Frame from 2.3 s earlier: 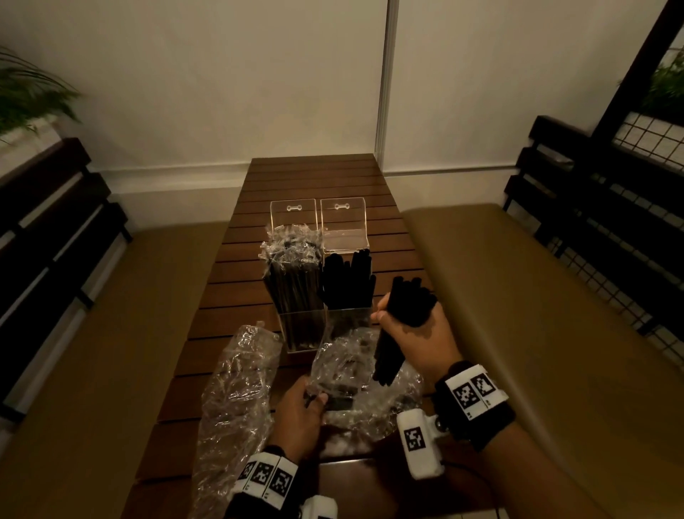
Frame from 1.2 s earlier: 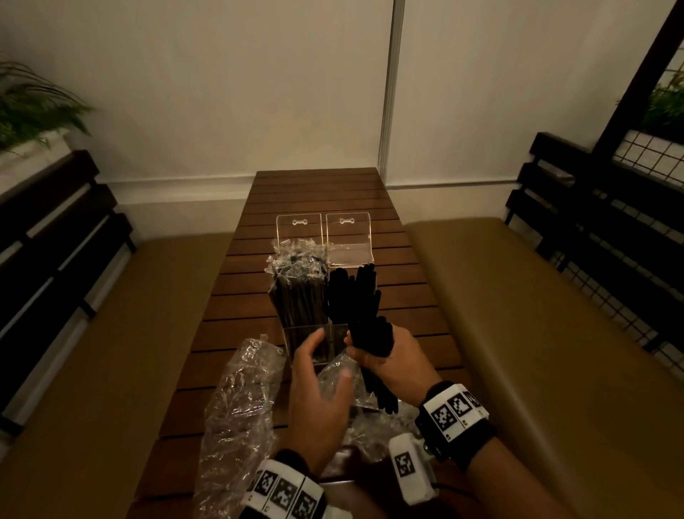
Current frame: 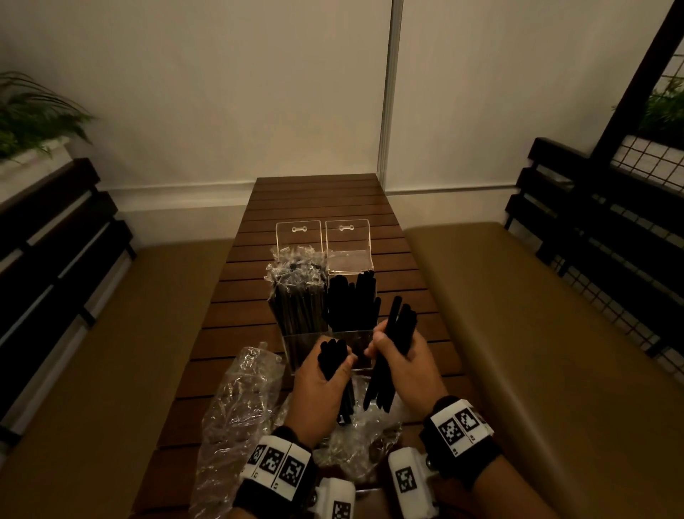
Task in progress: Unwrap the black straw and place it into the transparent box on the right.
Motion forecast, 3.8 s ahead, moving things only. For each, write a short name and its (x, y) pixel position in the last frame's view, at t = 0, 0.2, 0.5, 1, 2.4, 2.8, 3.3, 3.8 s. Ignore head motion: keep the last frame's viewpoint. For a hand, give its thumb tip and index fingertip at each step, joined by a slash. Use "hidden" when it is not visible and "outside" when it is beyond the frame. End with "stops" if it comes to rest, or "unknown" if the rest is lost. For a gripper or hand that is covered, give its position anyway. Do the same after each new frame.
bundle of black straws: (390, 353) (409, 301) (390, 241) (386, 239) hidden hidden hidden hidden
bundle of black straws: (338, 375) (339, 377) (340, 378) (339, 378) (338, 376) (337, 377) (340, 371) (353, 377)
left hand: (351, 356)/(352, 357) (354, 361)/(354, 363) (354, 365)/(355, 369) (354, 366)/(356, 371) (355, 365)/(355, 369) (354, 367)/(355, 369) (358, 366)/(362, 363) (354, 394)/(359, 372)
right hand: (377, 334)/(374, 333) (395, 275)/(390, 276) (385, 213)/(382, 210) (377, 214)/(375, 213) (328, 300)/(338, 269) (337, 306)/(336, 276) (334, 374)/(341, 347) (346, 384)/(349, 373)

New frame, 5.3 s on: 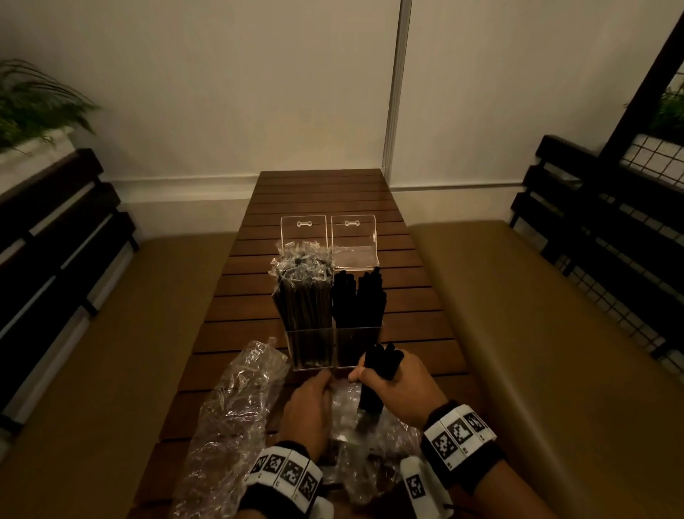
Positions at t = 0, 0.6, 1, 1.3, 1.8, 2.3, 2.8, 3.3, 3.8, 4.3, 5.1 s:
bundle of black straws: (378, 378) (423, 263) (396, 234) (387, 238) (424, 251) (396, 277) (398, 275) (398, 272) (394, 270) (369, 298) hidden
crumpled clear plastic bag: (367, 439) (370, 426) (372, 421) (371, 413) (360, 400) (360, 360) stops
left hand: (330, 385)/(341, 390) (326, 392)/(335, 396) (331, 395)/(340, 400) (331, 393)/(339, 398) (329, 389)/(339, 394) (342, 379)/(357, 347) (335, 371)/(346, 319) (336, 359)/(354, 315) (336, 353)/(354, 317) (346, 348)/(355, 316) (338, 349)/(349, 316)
right hand: (353, 370)/(357, 380) (423, 227)/(413, 234) (395, 197)/(388, 212) (378, 199)/(376, 216) (425, 204)/(429, 215) (396, 238)/(389, 252) (402, 237)/(402, 240) (401, 234)/(402, 237) (393, 236)/(394, 240) (358, 283)/(362, 289) (330, 296)/(346, 268)

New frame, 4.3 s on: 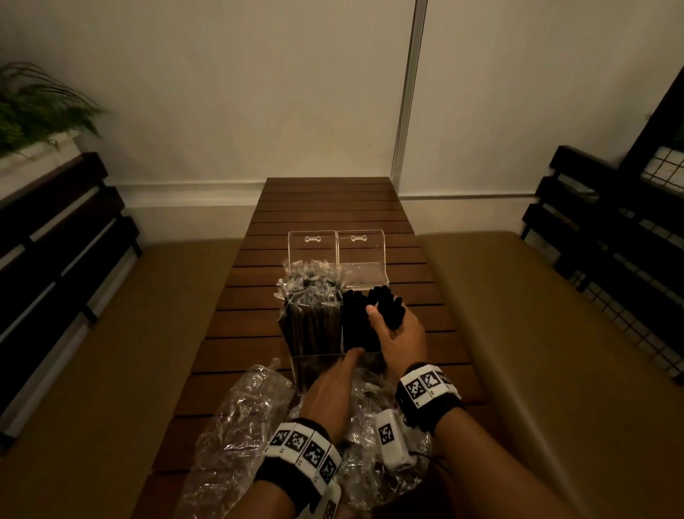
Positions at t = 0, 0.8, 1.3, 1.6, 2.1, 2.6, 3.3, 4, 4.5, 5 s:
small bundle of black straws: hidden hidden hidden hidden hidden (335, 465) (344, 484) (357, 450) (365, 471) (418, 404)
crumpled clear plastic bag: (376, 447) (376, 447) (376, 447) (376, 447) (376, 447) (363, 469) (384, 484) (410, 484) (384, 470) (385, 452)
left hand: (356, 377)/(367, 342) (347, 378)/(360, 341) (358, 373)/(365, 345) (357, 375)/(363, 343) (356, 379)/(364, 345) (287, 419)/(294, 402) (311, 428)/(312, 420) (321, 426)/(328, 448) (285, 428)/(298, 454) (280, 430)/(290, 431)
right hand: (371, 307)/(374, 313) (341, 321)/(357, 289) (349, 322)/(349, 289) (346, 322)/(347, 290) (417, 322)/(411, 322) (375, 418)/(365, 420) (343, 496)/(327, 449) (348, 457)/(347, 420) (350, 476)/(335, 470) (415, 357)/(403, 350)

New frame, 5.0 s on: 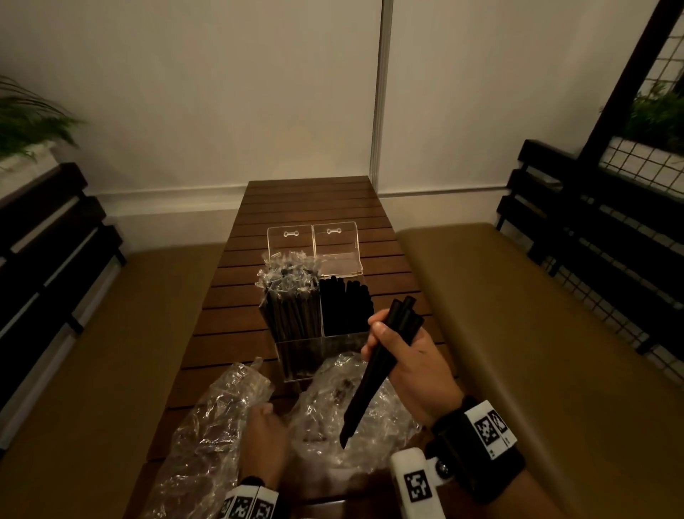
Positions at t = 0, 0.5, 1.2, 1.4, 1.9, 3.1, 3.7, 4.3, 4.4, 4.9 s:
small bundle of black straws: (381, 364) (390, 347) (390, 288) (378, 285) (357, 274) (341, 293) hidden hidden hidden hidden
left hand: (267, 410)/(277, 411) (282, 375)/(292, 365) (342, 366)/(338, 344) (332, 366)/(329, 330) (322, 372)/(325, 325) (324, 363)/(328, 340) (330, 365)/(331, 338) (334, 365)/(334, 339) (335, 364)/(334, 338) (342, 374)/(342, 339)
right hand: (379, 327)/(370, 322) (394, 303)/(392, 301) (391, 260)/(393, 256) (372, 261)/(373, 258) (348, 251)/(348, 248) (323, 279)/(323, 279) (326, 298)/(324, 280) (325, 299)/(345, 271) (326, 300)/(344, 274) (378, 304)/(368, 290)

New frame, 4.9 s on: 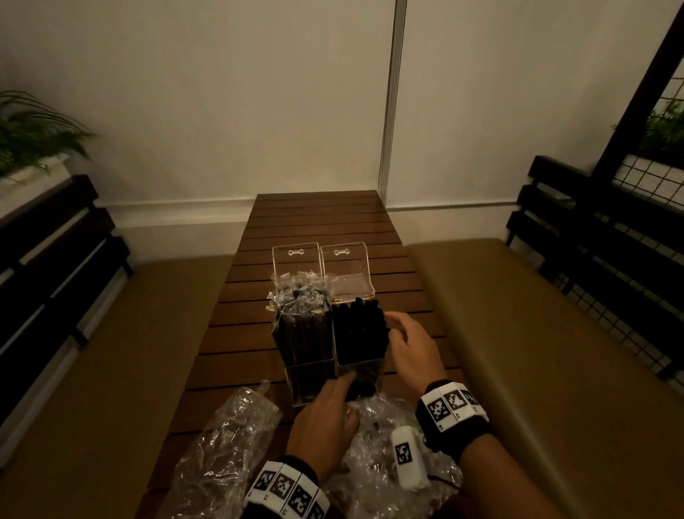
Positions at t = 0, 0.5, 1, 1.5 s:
crumpled clear plastic bag: (387, 458) (387, 458) (372, 468) (358, 480)
left hand: (355, 404)/(355, 366) (335, 428)/(343, 424) (317, 446)/(324, 465) (300, 434)/(314, 433)
right hand: (393, 329)/(382, 314) (447, 308)/(440, 302) (418, 439)/(417, 422) (388, 373)/(391, 347)

